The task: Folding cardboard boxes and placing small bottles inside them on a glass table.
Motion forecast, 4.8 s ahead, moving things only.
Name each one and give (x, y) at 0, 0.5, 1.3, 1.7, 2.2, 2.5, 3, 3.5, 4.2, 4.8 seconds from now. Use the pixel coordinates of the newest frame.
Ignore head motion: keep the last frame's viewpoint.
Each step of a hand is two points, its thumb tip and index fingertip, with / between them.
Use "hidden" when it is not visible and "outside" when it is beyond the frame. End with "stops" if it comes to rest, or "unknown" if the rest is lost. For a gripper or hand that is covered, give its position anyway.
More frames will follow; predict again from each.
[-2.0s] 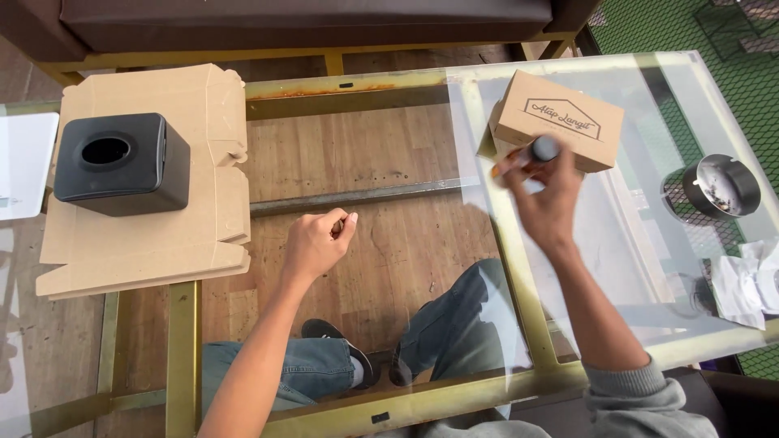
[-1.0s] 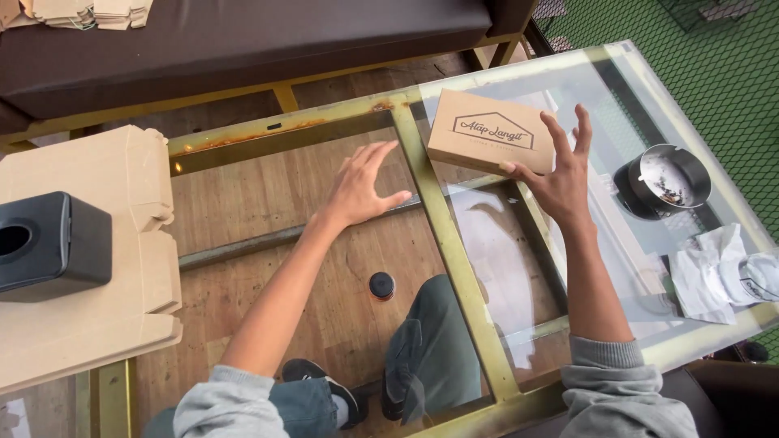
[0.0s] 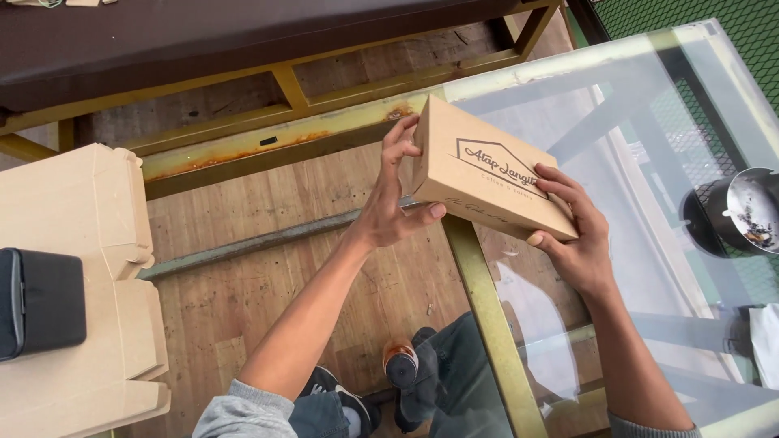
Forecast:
folded cardboard box with printed lid: (492, 172) (471, 188) (472, 198) (466, 201) (478, 196) (506, 194) (513, 167) (548, 169) (568, 201) (566, 213)
left hand: (446, 211)/(423, 153) (452, 237)/(416, 116) (440, 213)/(408, 116) (434, 210)/(412, 114) (430, 200)/(413, 114) (423, 199)/(419, 117) (426, 204)/(435, 147) (466, 258)/(456, 149) (448, 285)/(462, 136) (462, 285)/(486, 153)
right hand: (524, 239)/(539, 181) (501, 275)/(511, 194) (556, 230)/(528, 203) (461, 232)/(465, 135) (485, 207)/(466, 132) (555, 185)/(518, 180) (626, 189)/(640, 173) (572, 246)/(627, 203) (631, 214)/(627, 181) (706, 226)/(621, 196)

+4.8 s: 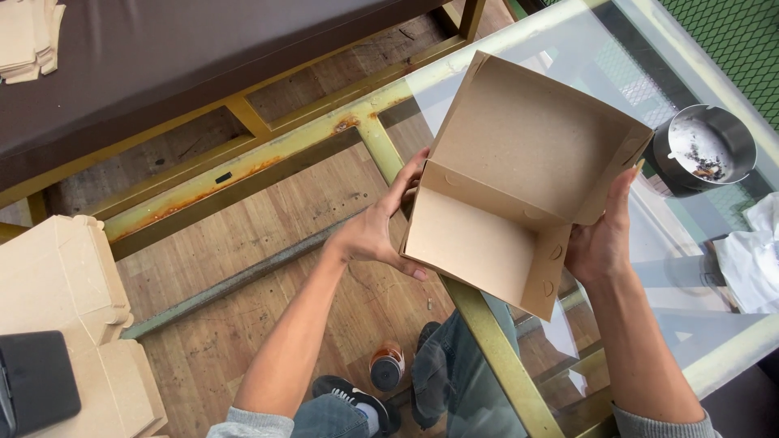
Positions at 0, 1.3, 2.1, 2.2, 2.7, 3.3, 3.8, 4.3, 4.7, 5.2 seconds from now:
small amber bottle with black cap: (387, 366) (527, 212) (437, 240) stops
folded cardboard box with printed lid: (511, 189) (518, 164) (492, 179) (492, 185) (489, 181) (481, 189) (478, 196) stops
left hand: (424, 278)/(423, 147) (444, 268)/(426, 175) (428, 211)/(399, 134) (427, 204)/(402, 134) (427, 208)/(417, 147) (429, 200)/(386, 128) (422, 199)/(431, 160) (425, 200)/(412, 142) (421, 198)/(405, 142) (346, 166)/(340, 127)
right hand: (636, 174)/(562, 160) (527, 220)/(552, 197) (492, 189)/(478, 156) (482, 189)/(474, 151) (474, 189)/(467, 147) (494, 200)/(476, 159) (492, 190)/(475, 171) (469, 199)/(464, 177) (474, 197)/(469, 170) (460, 330)/(475, 296)

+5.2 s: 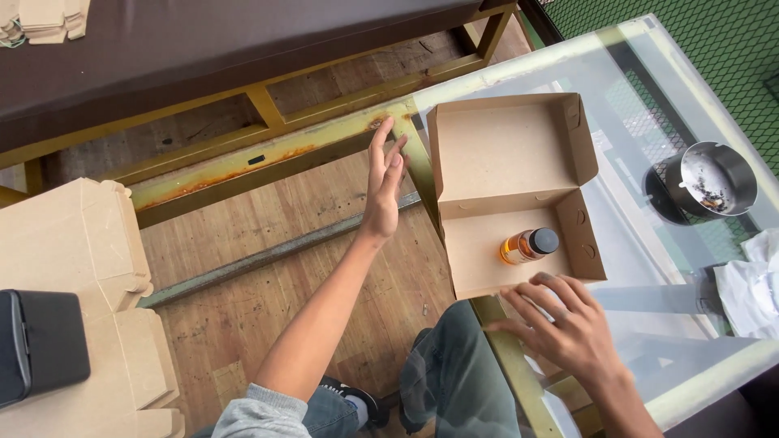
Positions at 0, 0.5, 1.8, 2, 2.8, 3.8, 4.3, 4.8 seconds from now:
folded cardboard box with printed lid: (512, 197) (528, 181) (530, 135) (531, 129) (504, 165) stops
left hand: (397, 156)/(390, 120) (459, 195)/(444, 139) (423, 162)/(431, 144) (456, 197)/(458, 174) (436, 288)/(438, 279) (301, 341)/(293, 355) (309, 340)/(297, 374) (306, 343)/(307, 351)
right hand: (484, 325)/(505, 292) (507, 265)/(506, 274) (501, 217)/(507, 220) (499, 213)/(504, 202) (510, 322)/(532, 330) (313, 313)/(324, 333) (319, 333)/(334, 349) (316, 329)/(336, 344)

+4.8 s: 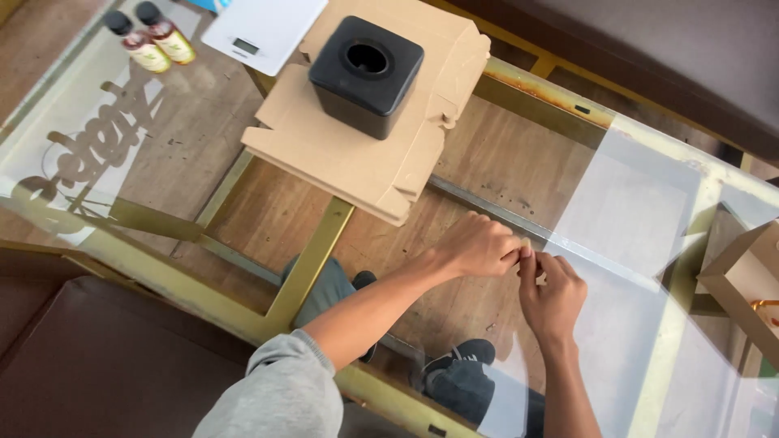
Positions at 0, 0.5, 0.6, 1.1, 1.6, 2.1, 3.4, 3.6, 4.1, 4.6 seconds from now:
black square tissue holder: (365, 75) (365, 75) (365, 75) (376, 66) (356, 66) (231, 100) (202, 104) (205, 100) (236, 108) (294, 101)
flat cardboard box blank: (369, 100) (369, 100) (369, 100) (369, 100) (369, 100) (388, 87) (401, 75) (444, 122) (457, 200) (530, 354)
left hand: (514, 250)/(503, 255) (379, 170)/(368, 138) (333, 158)/(306, 117) (413, 121)/(334, 35) (380, 118)/(309, 50) (273, 158)/(169, 101) (251, 161)/(133, 108) (256, 158)/(138, 105) (278, 164)/(178, 101) (334, 151)/(249, 88)
right hand: (527, 248)/(524, 271) (522, 248)/(524, 259) (524, 244)/(524, 254) (385, 213)/(408, 201) (389, 210)/(408, 197) (391, 209)/(408, 195) (439, 171)/(457, 154) (516, 225)/(551, 214) (507, 311)/(524, 301) outside

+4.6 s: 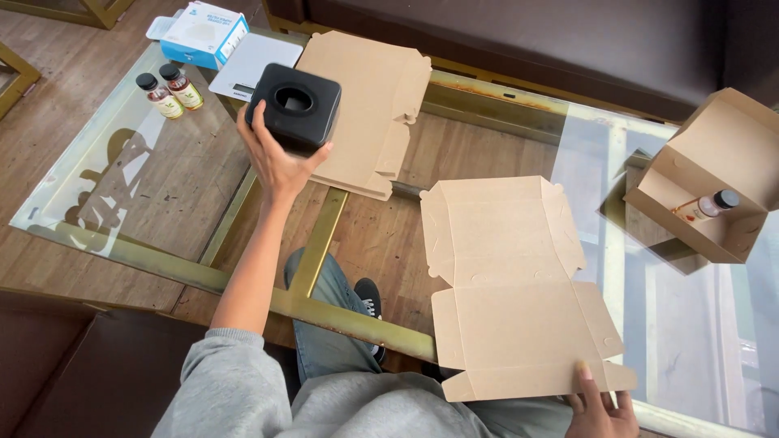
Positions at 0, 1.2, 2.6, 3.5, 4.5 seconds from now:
black square tissue holder: (295, 108) (341, 106) stops
flat cardboard box blank: (516, 286) (530, 268) (495, 260) (493, 262) (504, 271)
left hand: (328, 142)/(262, 104) (430, 296)/(425, 260) (401, 293)/(390, 284) (392, 287)/(381, 256) (408, 274)/(384, 266)
right hand: (582, 370)/(601, 366) (633, 299)/(665, 282) (611, 239)/(621, 228) (604, 247)/(611, 244) (591, 282)/(626, 247)

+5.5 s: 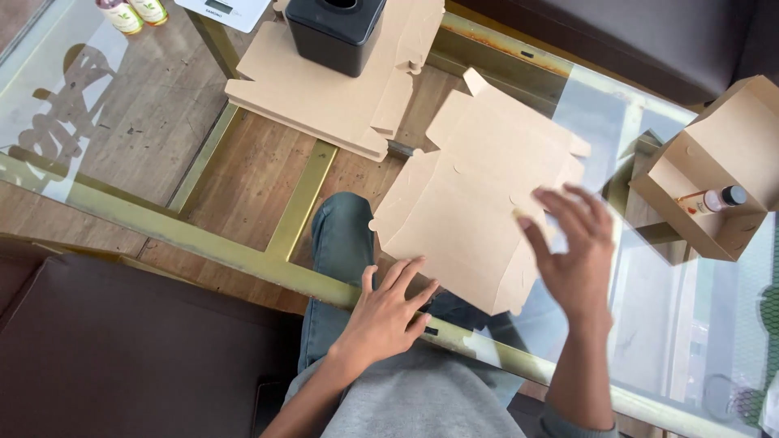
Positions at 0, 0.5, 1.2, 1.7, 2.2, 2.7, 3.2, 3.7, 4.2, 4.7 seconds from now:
flat cardboard box blank: (481, 192) (479, 168) (488, 179) (488, 179) (488, 179) (483, 182) (487, 180) (490, 193) (500, 214) (501, 213)
right hand: (520, 214)/(536, 192) (467, 275)/(498, 241) (473, 280)/(499, 250) (524, 290)/(550, 285) (532, 286)/(542, 282) (533, 288)/(545, 279) (498, 302)/(520, 278) (515, 305)/(515, 292) (492, 327)/(498, 307) (497, 300)/(510, 288)

